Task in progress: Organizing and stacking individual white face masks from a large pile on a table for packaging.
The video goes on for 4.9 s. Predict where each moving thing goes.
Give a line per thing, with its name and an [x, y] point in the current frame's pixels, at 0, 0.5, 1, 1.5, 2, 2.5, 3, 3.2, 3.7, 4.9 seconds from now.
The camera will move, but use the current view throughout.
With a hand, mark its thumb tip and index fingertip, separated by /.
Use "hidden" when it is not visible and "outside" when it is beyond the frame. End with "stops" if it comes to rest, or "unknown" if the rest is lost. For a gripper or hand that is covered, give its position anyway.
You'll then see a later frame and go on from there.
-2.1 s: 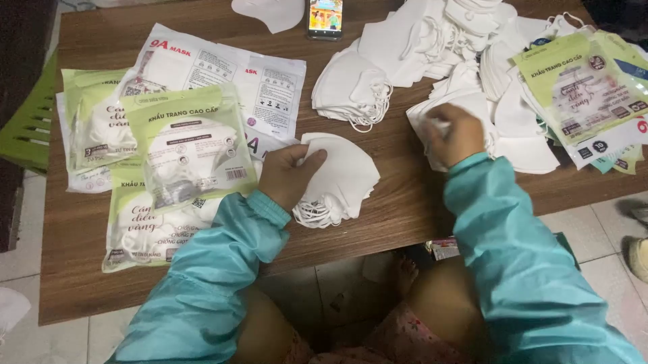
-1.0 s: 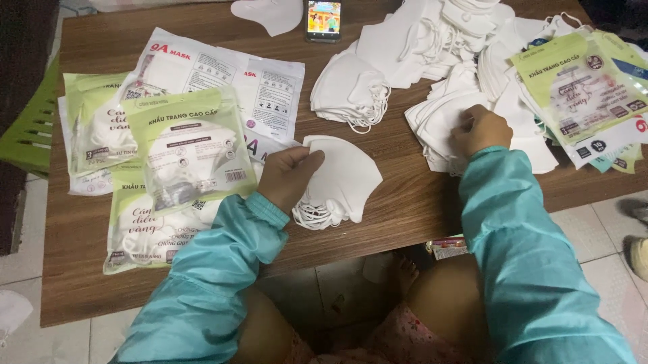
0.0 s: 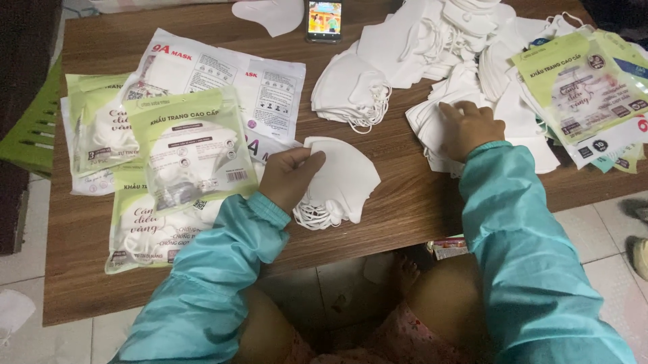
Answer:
stack of white face masks: [337, 181] [337, 182] [336, 181] [335, 182] [336, 191] stops
white face mask: hidden [454, 123] [465, 125] [421, 177] [367, 194] [364, 197] [348, 185] [350, 186] [349, 186] hidden
white face mask: hidden hidden hidden hidden [453, 124] [453, 124] [453, 124] [453, 124] [456, 130] [362, 193]
left hand: [318, 158]/[323, 159] [317, 159]/[321, 160] [319, 160]/[323, 161] [320, 159]/[324, 157] [331, 164]/[337, 168] [335, 170]/[338, 172] [325, 162]/[329, 164] [325, 163]/[331, 167] [327, 163]/[330, 167] [329, 161]/[336, 168]
right hand: [445, 146]/[441, 104] [453, 142]/[455, 115] [482, 109]/[477, 104] [426, 142]/[426, 126] [363, 165]/[364, 157] [357, 169]/[358, 161] [447, 145]/[446, 113] [446, 148]/[445, 101] [464, 128]/[464, 121] [361, 167]/[363, 160]

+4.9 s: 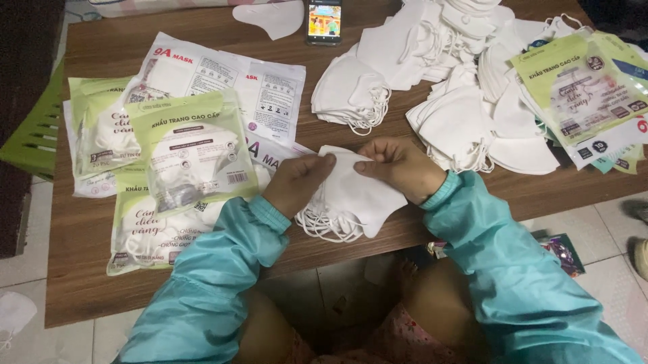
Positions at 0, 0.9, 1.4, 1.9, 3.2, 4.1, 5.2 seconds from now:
stack of white face masks: [340, 194] [335, 179] [333, 180] [337, 188] [318, 172] [324, 184] [330, 187]
white face mask: hidden hidden hidden hidden hidden [394, 146] [341, 184]
left hand: [328, 162]/[335, 169] [308, 152]/[315, 154] [316, 156]/[313, 152] [320, 167]/[319, 165] [288, 154]/[302, 147] [305, 165]/[320, 159] [317, 156]/[322, 156]
right hand: [360, 168]/[362, 162] [377, 128]/[360, 133] [373, 138]/[355, 141] [377, 157]/[368, 149] [391, 177]/[377, 156] [401, 150]/[411, 123] [354, 159]/[353, 154]

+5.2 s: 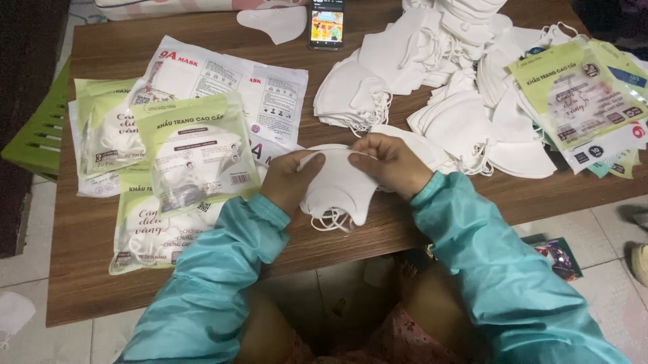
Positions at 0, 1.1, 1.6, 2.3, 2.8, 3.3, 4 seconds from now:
white face mask: [407, 146] [407, 146] [396, 148] [351, 180] [344, 184] [387, 140] [340, 181]
left hand: [318, 158]/[322, 157] [315, 156]/[321, 157] [313, 155]/[318, 156] [303, 149]/[316, 160] [317, 154]/[325, 164] [299, 143]/[312, 155] [315, 153]/[319, 155]
right hand: [354, 161]/[353, 156] [403, 155]/[415, 133] [413, 136]/[417, 125] [362, 163]/[362, 158] [350, 166]/[352, 163] [396, 125]/[391, 122] [359, 159]/[355, 152]

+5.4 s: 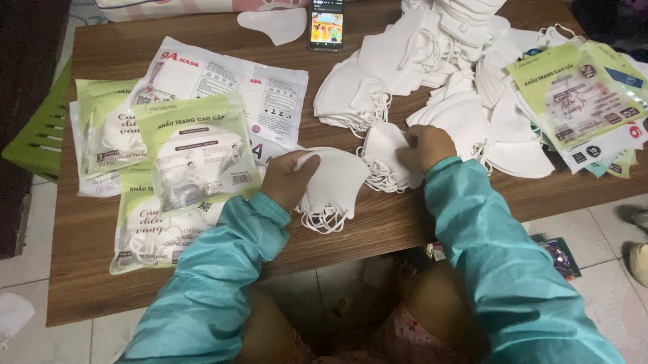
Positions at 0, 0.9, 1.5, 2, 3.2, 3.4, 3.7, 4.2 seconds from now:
white face mask: [390, 151] [344, 181] [335, 183] [335, 184] hidden hidden hidden hidden
white face mask: hidden [400, 150] [400, 150] [390, 151] [337, 183] stops
right hand: [402, 155]/[408, 143] [352, 174]/[356, 163] [397, 159]/[408, 131] [400, 157]/[409, 127] [348, 170]/[350, 162] [381, 152]/[389, 138] [394, 161]/[407, 133] [396, 157]/[405, 129]

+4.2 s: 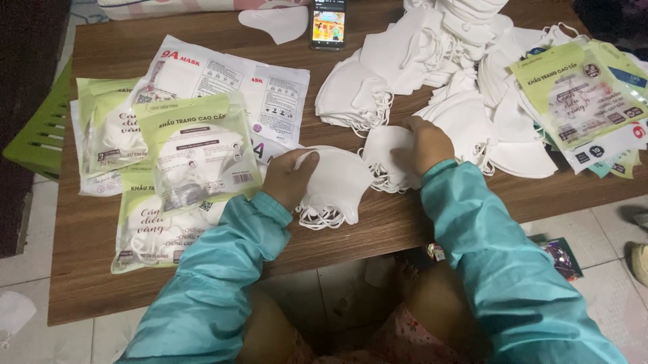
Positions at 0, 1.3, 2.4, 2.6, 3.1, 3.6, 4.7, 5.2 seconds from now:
stack of white face masks: [332, 185] [334, 187] [332, 186] [332, 185] [335, 186] [293, 191] [331, 163] [330, 174]
white face mask: [391, 150] [342, 181] [335, 182] [334, 182] hidden hidden hidden hidden
white face mask: hidden [409, 145] [392, 150] [402, 140] [341, 180] hidden hidden hidden
left hand: [308, 151]/[315, 153] [318, 152]/[319, 154] [312, 155]/[314, 153] [309, 153]/[310, 152] [320, 153]/[319, 154] [280, 164]/[272, 155] [321, 133]/[318, 128] [354, 199]/[330, 125]
right hand: [396, 155]/[406, 126] [350, 164]/[352, 159] [403, 147]/[408, 137] [416, 127]/[422, 119] [347, 173]/[350, 149] [314, 218]/[300, 144] [331, 173]/[338, 160] [325, 184]/[318, 167]

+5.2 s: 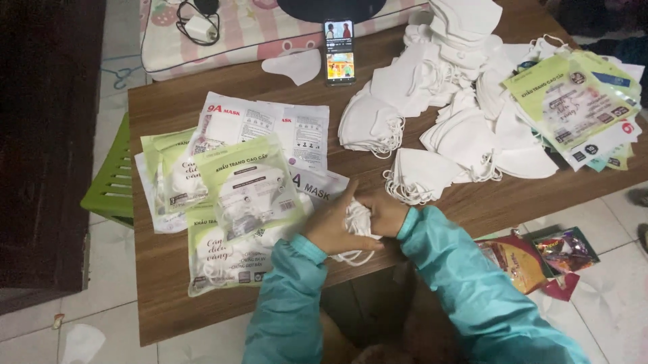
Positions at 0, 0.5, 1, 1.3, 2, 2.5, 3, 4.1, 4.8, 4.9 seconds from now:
stack of white face masks: [357, 220] [336, 203] [332, 200] [331, 201] [334, 203] stops
left hand: [380, 246]/[355, 181] [321, 183]/[323, 181] [314, 186]/[319, 180] [312, 190]/[323, 184] [315, 191]/[327, 186] stops
right hand: [353, 226]/[346, 212] [365, 182]/[362, 158] [363, 190]/[354, 171] [360, 191]/[354, 166] [359, 193]/[353, 188] [363, 197]/[357, 182] [358, 193]/[353, 166] [358, 195]/[354, 180] [360, 192]/[353, 176] [355, 191]/[356, 157]

